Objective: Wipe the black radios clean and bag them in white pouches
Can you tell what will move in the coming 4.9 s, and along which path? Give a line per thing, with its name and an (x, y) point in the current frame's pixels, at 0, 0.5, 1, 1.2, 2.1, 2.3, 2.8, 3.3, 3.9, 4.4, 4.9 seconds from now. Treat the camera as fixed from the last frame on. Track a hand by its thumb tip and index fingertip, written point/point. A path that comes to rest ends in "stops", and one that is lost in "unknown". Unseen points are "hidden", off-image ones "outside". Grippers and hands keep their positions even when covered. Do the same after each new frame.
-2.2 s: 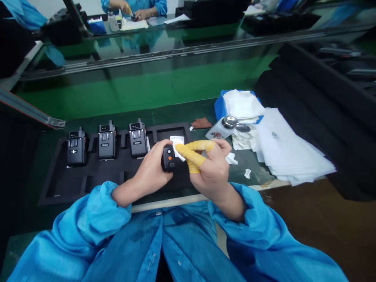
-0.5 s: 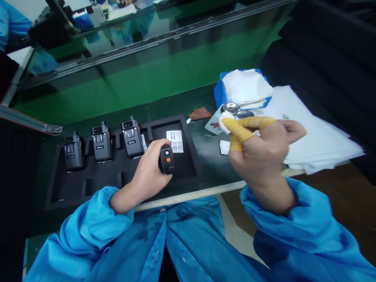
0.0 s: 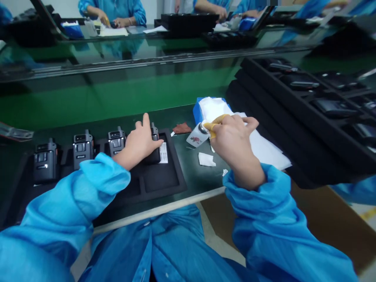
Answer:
small white wipe: (205, 126) (168, 126) (155, 129) (146, 128) (158, 132) (163, 126) (155, 128) (152, 147) (159, 146) (160, 147) (212, 124)
left hand: (160, 140)/(145, 113) (162, 189)/(155, 163) (159, 180)/(155, 161) (157, 179)/(156, 160) (155, 178)/(156, 161) (155, 178)/(156, 162) stops
right hand: (214, 131)/(204, 133) (178, 129)/(170, 130) (158, 131)/(159, 139) (155, 130)/(155, 138) (165, 134)/(166, 143) (166, 129)/(166, 137) (161, 131)/(162, 141) (160, 147)/(161, 155) (165, 149)/(164, 158) (166, 151)/(166, 161) (214, 129)/(220, 135)

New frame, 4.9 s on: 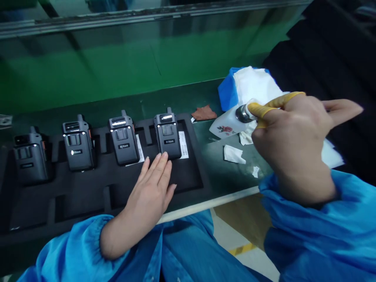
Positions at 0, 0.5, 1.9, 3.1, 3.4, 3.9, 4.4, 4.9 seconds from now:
small white wipe: (251, 107) (156, 108) (113, 121) (138, 124) (108, 123) (140, 119) (132, 145) (137, 144)
left hand: (173, 182)/(172, 163) (140, 186)/(136, 166) (135, 183)/(136, 166) (136, 185)/(137, 167) (135, 184)/(136, 166) (132, 187)/(134, 171) stops
right hand: (253, 115)/(260, 123) (167, 115)/(158, 115) (121, 123)/(128, 129) (146, 126)/(145, 132) (116, 121)/(122, 131) (145, 124)/(149, 132) (136, 148)/(142, 155) (146, 148)/(151, 157)

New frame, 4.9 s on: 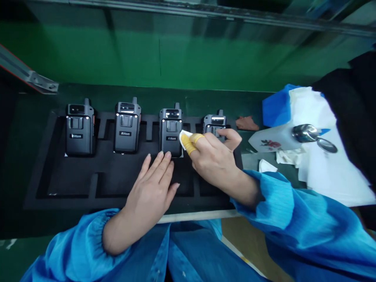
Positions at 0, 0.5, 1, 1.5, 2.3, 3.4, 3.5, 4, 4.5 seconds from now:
small white wipe: (184, 139) (174, 137) (185, 136) (197, 135) hidden (137, 107) (125, 111) (123, 107) (123, 105)
left hand: (176, 180)/(174, 163) (176, 180)/(174, 162) (187, 211)/(178, 195) (185, 208)/(183, 198) (126, 187)/(127, 180) (147, 175)/(135, 152) (146, 175)/(136, 152) (140, 172)/(135, 152) (140, 171)/(136, 152)
right hand: (197, 144)/(194, 154) (183, 143)/(179, 151) unknown

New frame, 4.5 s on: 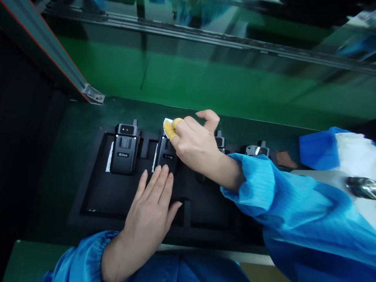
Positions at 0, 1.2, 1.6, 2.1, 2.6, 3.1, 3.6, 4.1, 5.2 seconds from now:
small white wipe: (167, 125) (199, 126) (176, 132) (167, 128) (178, 152) (164, 155) (165, 152) (169, 135) (132, 128)
left hand: (177, 196)/(173, 175) (177, 197)/(174, 175) (177, 198)/(174, 176) (177, 198)/(173, 176) (177, 199)/(173, 178) (177, 199)/(174, 178) (176, 199)/(174, 177) (146, 197)/(142, 176) (136, 191)/(130, 172)
right hand: (179, 133)/(177, 144) (203, 133)/(198, 141) (185, 136)/(181, 142) (176, 133)/(174, 140) (188, 156)/(183, 157) (176, 163)/(176, 170) (175, 163)/(175, 171) (180, 140)/(174, 144) (138, 133)/(141, 140)

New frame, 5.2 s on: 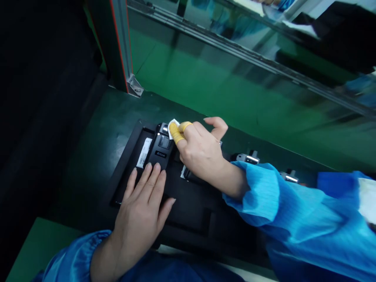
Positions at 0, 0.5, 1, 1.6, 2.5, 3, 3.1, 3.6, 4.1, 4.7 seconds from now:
small white wipe: (173, 128) (162, 123) (164, 143) (155, 152) outside (320, 245) (325, 252) outside (342, 198) (300, 181)
right hand: (182, 136)/(177, 142) (173, 129)/(172, 137) (175, 148)/(169, 151) (163, 160)/(161, 164) outside (335, 263)/(316, 247) (346, 272)/(321, 254) outside outside/(339, 203) (325, 192)/(298, 188)

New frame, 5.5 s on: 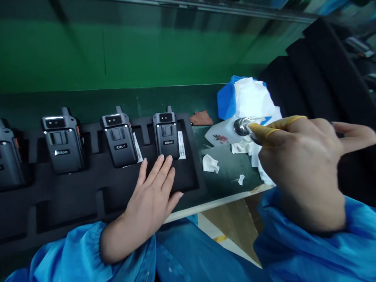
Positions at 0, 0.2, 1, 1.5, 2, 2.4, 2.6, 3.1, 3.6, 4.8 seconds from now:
small white wipe: (251, 128) (249, 124) (175, 142) (249, 124) (114, 119) (121, 120) (110, 119) (119, 148) (120, 129) (78, 119)
left hand: (180, 188)/(175, 169) (179, 188)/(175, 169) (179, 188)/(175, 168) (167, 194)/(165, 173) (137, 187)/(136, 169) (137, 186)/(137, 169) (136, 186)/(136, 169) (134, 188)/(134, 172) (126, 195)/(129, 177) (83, 193)/(86, 174)
right hand: (269, 136)/(264, 142) (266, 135)/(254, 139) (184, 148)/(180, 154) (260, 135)/(260, 136) (122, 122)/(124, 125) (124, 123)/(131, 131) (118, 122)/(123, 129) (127, 148)/(131, 153) (127, 135)/(129, 138) (80, 120)/(93, 127)

